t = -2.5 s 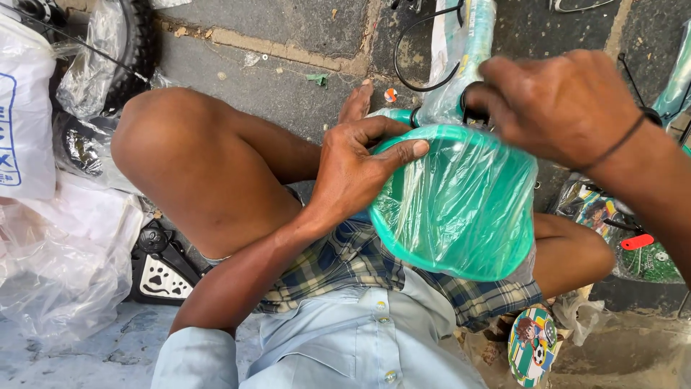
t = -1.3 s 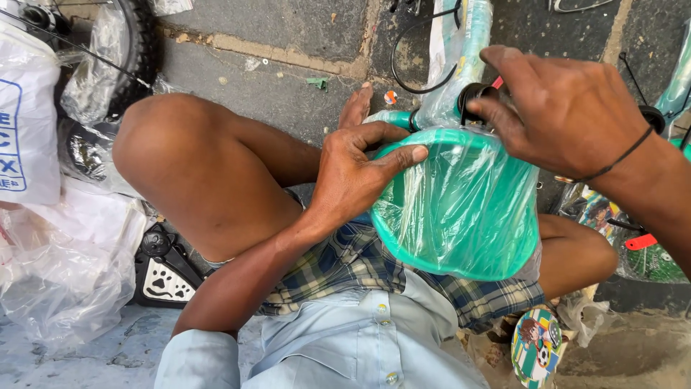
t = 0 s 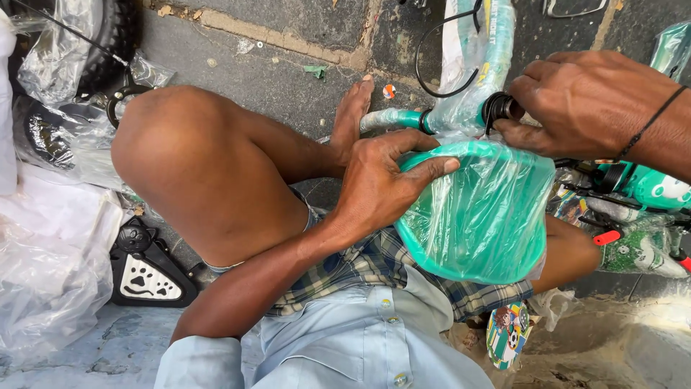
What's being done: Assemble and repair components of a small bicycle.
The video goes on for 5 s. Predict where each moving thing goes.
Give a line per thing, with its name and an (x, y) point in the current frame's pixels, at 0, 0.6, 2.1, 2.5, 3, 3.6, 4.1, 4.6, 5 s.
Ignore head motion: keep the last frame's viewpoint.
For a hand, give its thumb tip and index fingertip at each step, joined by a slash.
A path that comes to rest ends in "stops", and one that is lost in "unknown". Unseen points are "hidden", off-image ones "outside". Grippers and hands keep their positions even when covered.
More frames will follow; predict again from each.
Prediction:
green basket in plastic wrap: (475, 212) (481, 213) (486, 210) (488, 210) (487, 210) (486, 213) (517, 231) (513, 241) (515, 236)
large open-ended wrench: hidden hidden hidden hidden hidden hidden (430, 154) (448, 151) (643, 89)
black headset lock nut: (499, 111) (497, 116) (501, 113) (506, 113) (499, 116) (527, 128) stops
left hand: (454, 166)/(439, 148) (457, 172)/(439, 155) (462, 171)/(444, 155) (465, 172)/(445, 155) (463, 168)/(445, 153) (445, 165)/(429, 150) (495, 199)/(491, 148) (502, 194)/(505, 161) (518, 197)/(498, 169)
right hand: (508, 134)/(537, 99) (506, 106)/(543, 141) (507, 137)/(531, 101) (520, 134)/(536, 88) (515, 139)/(526, 94) (533, 101)/(531, 103) (461, 148)/(461, 150) (442, 152)/(448, 149) (679, 82)/(668, 76)

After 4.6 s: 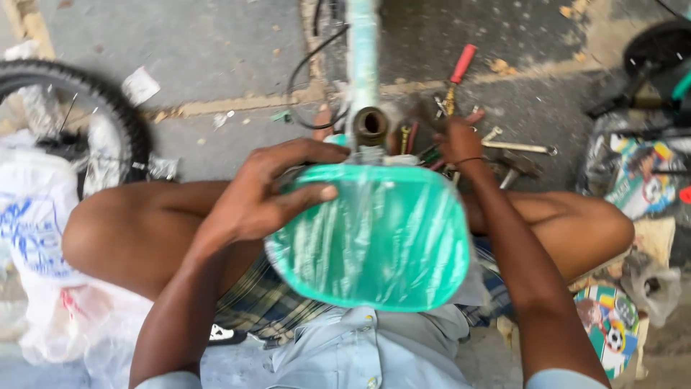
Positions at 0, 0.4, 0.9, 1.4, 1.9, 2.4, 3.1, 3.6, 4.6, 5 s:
green basket in plastic wrap: (369, 238) (356, 233) (351, 233) (344, 232) (344, 233) (339, 238) (368, 229) (369, 223) (380, 216) (371, 224)
large open-ended wrench: (445, 132) (501, 13) (363, 46) (424, 58) (570, 58) (425, 53) (460, 127) (467, 142) (456, 130) (456, 149)
black headset lock nut: (370, 123) (370, 123) (370, 123) (348, 123) (340, 127) (363, 122) stops
left hand: (333, 195)/(342, 159) (337, 196)/(329, 171) (335, 191)/(331, 173) (330, 191)/(326, 176) (330, 191)/(322, 175) (326, 195)/(317, 182) (345, 144)/(340, 92) (370, 142)/(382, 62) (374, 134)/(384, 73) (365, 167)/(368, 114)
right hand: (439, 136)/(447, 130) outside outside/(353, 7) (422, 33)/(418, 34) outside/(536, 19) (425, 58)/(434, 41) (458, 139)/(456, 160) (456, 154)/(449, 158) (446, 139)/(444, 145) (445, 154)/(449, 160)

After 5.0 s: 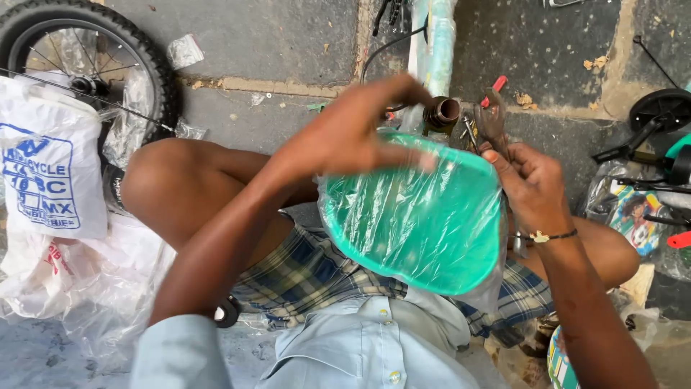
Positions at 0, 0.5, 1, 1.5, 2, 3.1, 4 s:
green basket in plastic wrap: (412, 214) (421, 211) (416, 213) (414, 207) (418, 209) (410, 204) (413, 199)
large open-ended wrench: (501, 149) (476, 46) (513, 127) (462, 55) (520, 79) (488, 58) (440, 89)
black headset lock nut: (444, 111) (444, 111) (437, 106) (426, 101) (417, 103) (417, 103) hidden
left hand: (427, 154)/(435, 102) (413, 165)/(410, 151) (410, 163)/(411, 151) (408, 161)/(405, 147) (410, 159)/(408, 148) (403, 154)/(394, 142) (405, 152)/(401, 137)
right hand: (490, 153)/(490, 160) (477, 31)/(487, 18) (505, 140)/(536, 130) (474, 39)/(489, 31) (516, 86)/(545, 80) (493, 54)/(505, 38) (444, 120)/(424, 76)

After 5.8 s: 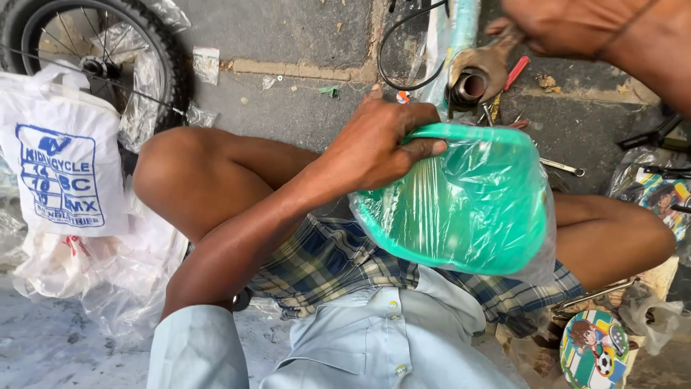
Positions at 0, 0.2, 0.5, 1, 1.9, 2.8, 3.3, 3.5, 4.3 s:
green basket in plastic wrap: (451, 199) (453, 196) (450, 198) (454, 198) (456, 181) (449, 184) (450, 186) (449, 187) (456, 184)
large open-ended wrench: (507, 43) (518, 64) (559, 95) (543, 77) (511, 42) (527, 62) (544, 42) (509, 39) (503, 28)
black headset lock nut: (468, 88) (466, 87) (466, 91) (468, 83) (473, 69) (462, 71) (467, 77) stops
left hand: (445, 149)/(438, 137) (443, 149)/(438, 137) (443, 148)/(439, 138) (447, 145)/(440, 133) (443, 134)/(443, 120) (439, 133)/(437, 117) (443, 132)/(439, 125) stops
right hand: (531, 30)/(541, 15) (530, 66)/(548, 53) (562, 107)/(596, 108) unknown

